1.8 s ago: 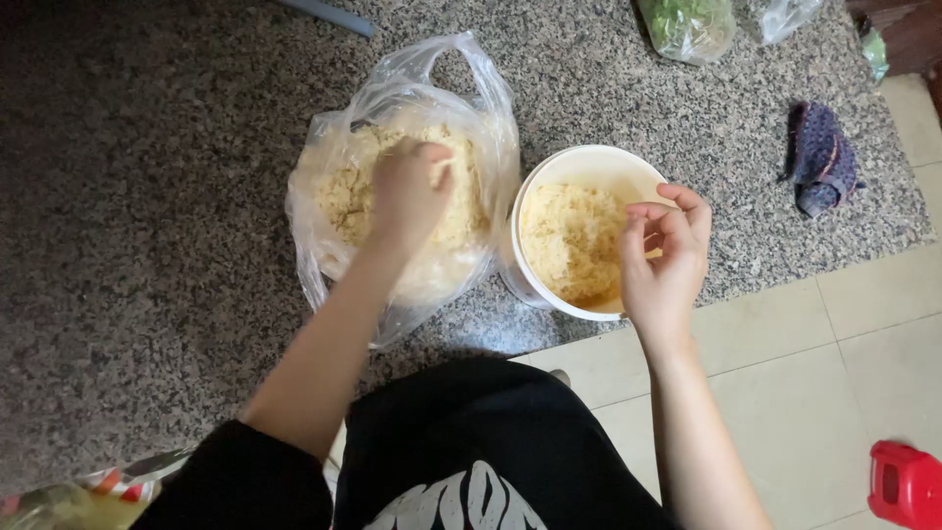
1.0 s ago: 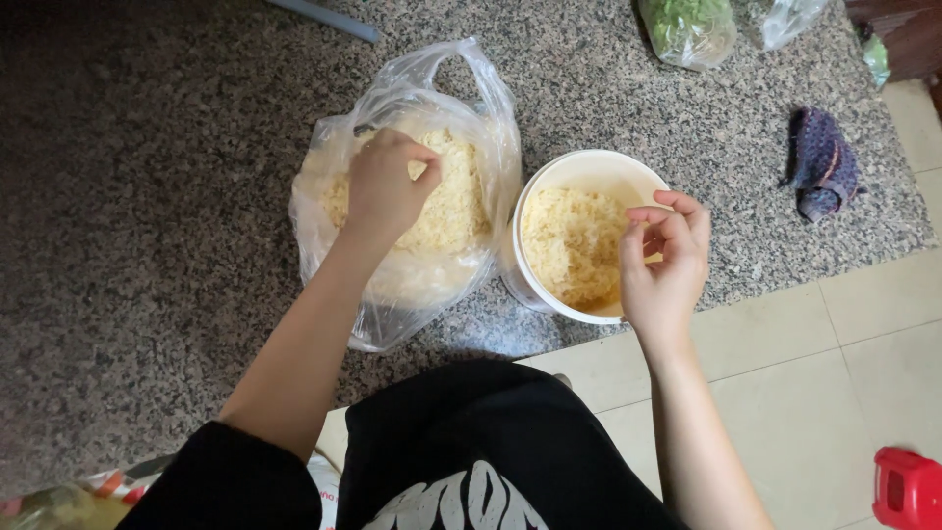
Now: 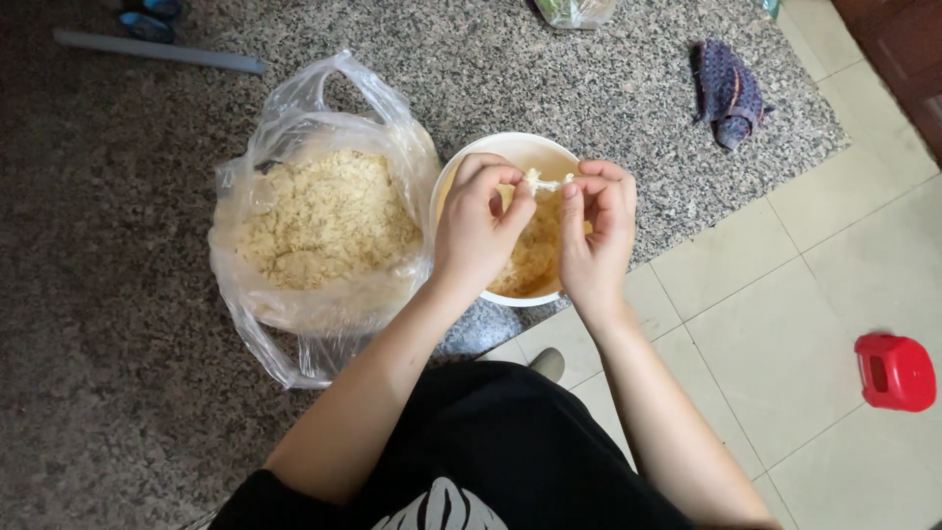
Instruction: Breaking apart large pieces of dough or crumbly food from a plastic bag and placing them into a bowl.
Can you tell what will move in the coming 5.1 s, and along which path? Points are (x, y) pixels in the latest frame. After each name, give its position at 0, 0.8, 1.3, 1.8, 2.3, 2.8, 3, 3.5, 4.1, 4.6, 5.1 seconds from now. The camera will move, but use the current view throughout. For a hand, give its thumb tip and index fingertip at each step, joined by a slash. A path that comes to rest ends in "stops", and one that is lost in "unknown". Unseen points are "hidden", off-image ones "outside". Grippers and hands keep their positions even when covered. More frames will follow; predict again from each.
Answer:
right hand: (570, 186)/(572, 187) (544, 199)/(551, 197) (575, 192)/(573, 195) (561, 194)/(566, 192) (553, 197)/(559, 195) (561, 194)/(566, 196) (564, 195)/(573, 188) (570, 192)/(573, 192) (568, 194)/(572, 198) (549, 195)/(556, 196) (547, 200)/(557, 187)

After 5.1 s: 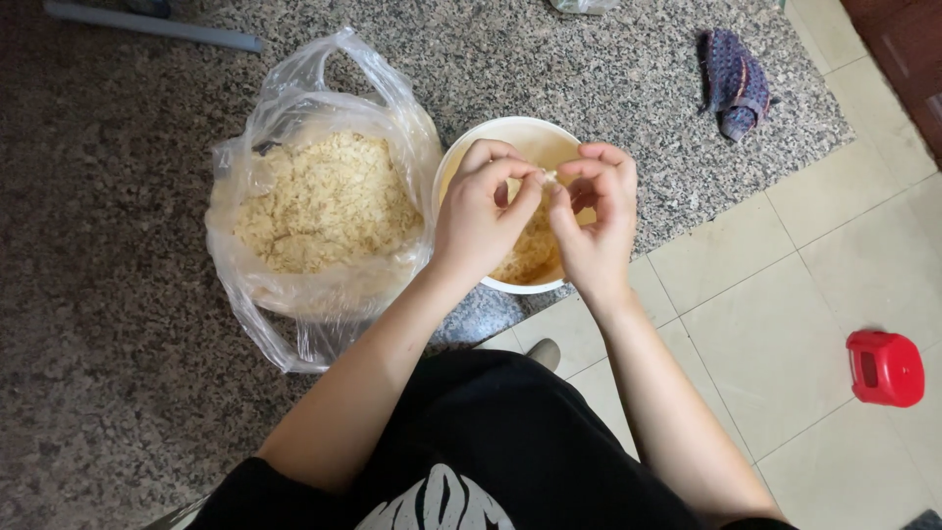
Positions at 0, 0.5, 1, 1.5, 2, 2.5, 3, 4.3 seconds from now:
left hand: (540, 179)/(529, 173) (536, 172)/(524, 169) (543, 183)/(535, 173) (535, 177)/(526, 170) (544, 186)/(536, 179) (533, 178)/(525, 168) (535, 176)/(520, 176) (359, 174)/(361, 173)
right hand: (555, 188)/(566, 175) (569, 180)/(576, 179) (549, 190)/(551, 189) (579, 183)/(580, 185) (561, 187)/(564, 187) (595, 176)/(592, 181) (576, 174)/(583, 170) (566, 187)/(562, 185)

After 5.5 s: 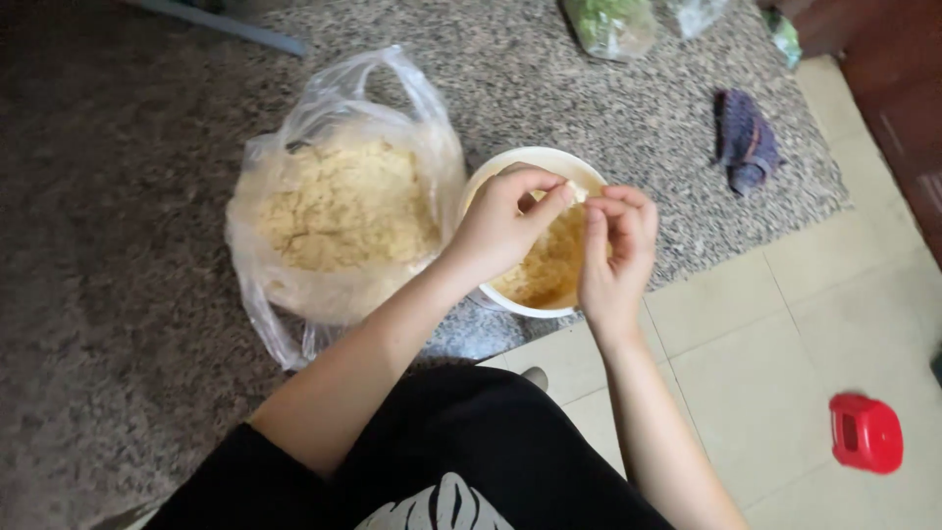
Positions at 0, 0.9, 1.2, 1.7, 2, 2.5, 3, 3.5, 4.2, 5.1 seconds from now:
small pale clump of shredded food: (577, 191) (593, 202) (594, 203) (592, 202) (589, 205) (590, 205) (581, 199) hidden hidden hidden
left hand: (571, 196)/(567, 194) (534, 179)/(534, 177) (387, 166)/(391, 152) (589, 211)/(581, 203) (586, 213)/(576, 204) (584, 212)/(576, 203) (580, 206)/(569, 197) (550, 200)/(539, 182) (385, 190)/(383, 173) (586, 208)/(583, 199)
right hand: (595, 210)/(589, 215) (599, 207)/(599, 208) (603, 206)/(600, 206) (599, 208)/(596, 206) (600, 208)/(600, 209) (604, 208)/(604, 215) (604, 207)/(610, 204) (590, 214)/(597, 210) stops

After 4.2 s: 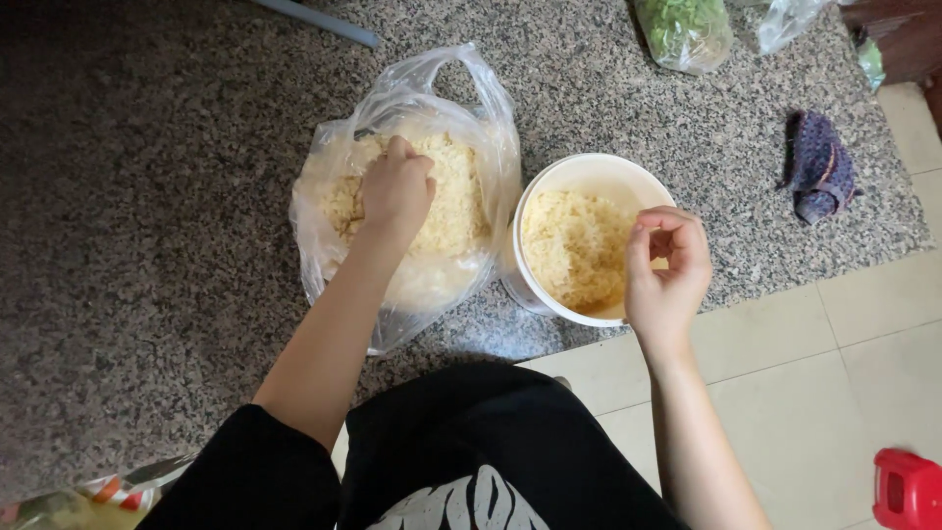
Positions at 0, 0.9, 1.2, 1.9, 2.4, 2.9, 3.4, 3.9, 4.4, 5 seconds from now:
left hand: (431, 184)/(430, 167) (635, 215)/(632, 206) (618, 190)/(617, 188) (635, 237)/(634, 215) (625, 214)/(616, 205) (611, 201)/(605, 190) (621, 213)/(611, 202) (588, 197)/(599, 178) (590, 200)/(599, 187) (626, 215)/(620, 200)
right hand: (640, 226)/(643, 223) (646, 224)/(645, 222) (659, 223)/(656, 226) (653, 217)/(649, 216) (636, 221)/(637, 222) (663, 220)/(660, 223) (662, 223)/(661, 224) (612, 238)/(613, 234) (604, 248)/(606, 231) (625, 220)/(630, 216)

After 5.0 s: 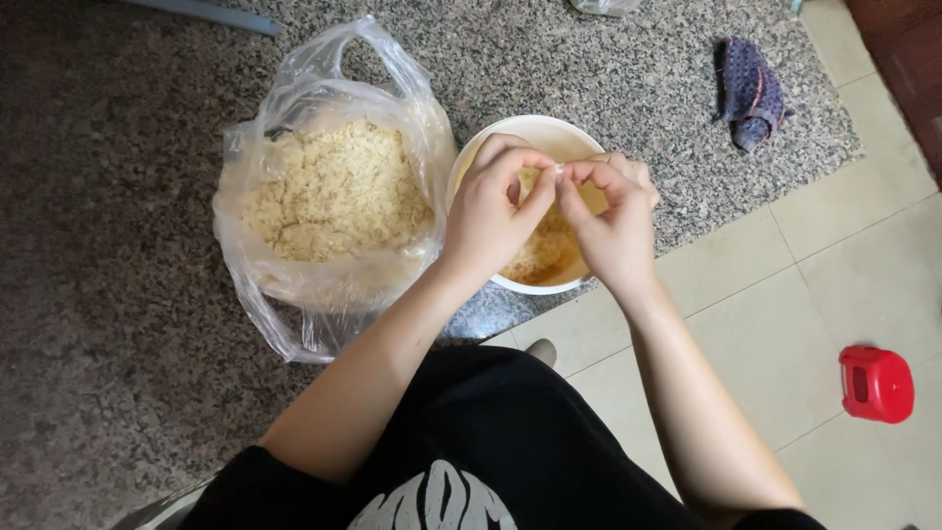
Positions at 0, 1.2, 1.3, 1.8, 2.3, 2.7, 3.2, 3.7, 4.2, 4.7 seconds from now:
left hand: (556, 180)/(548, 166) (434, 165)/(429, 138) (366, 167)/(359, 146) (373, 180)/(374, 163) (390, 177)/(372, 142) (388, 183)/(384, 183) (349, 205)/(339, 189) (374, 221)/(352, 193) (363, 208)/(368, 206) (378, 173)/(370, 174)
right hand: (558, 185)/(563, 180) (574, 178)/(580, 171) (577, 180)/(578, 174) (588, 188)/(585, 181) stops

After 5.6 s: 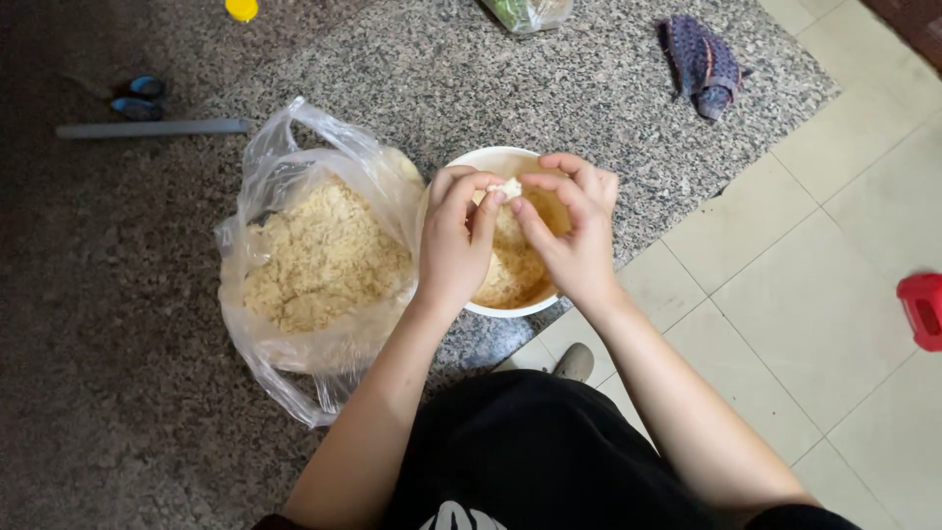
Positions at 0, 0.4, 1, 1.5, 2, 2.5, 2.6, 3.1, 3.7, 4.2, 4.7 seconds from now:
right hand: (521, 205)/(528, 186) (531, 203)/(534, 180) (528, 200)/(535, 195) (541, 201)/(549, 196) (538, 206)/(545, 204) (533, 208)/(539, 203) (540, 205)/(547, 204) (543, 202)/(552, 195) (532, 209)/(541, 197) (536, 207)/(543, 205) (541, 205)/(543, 197)

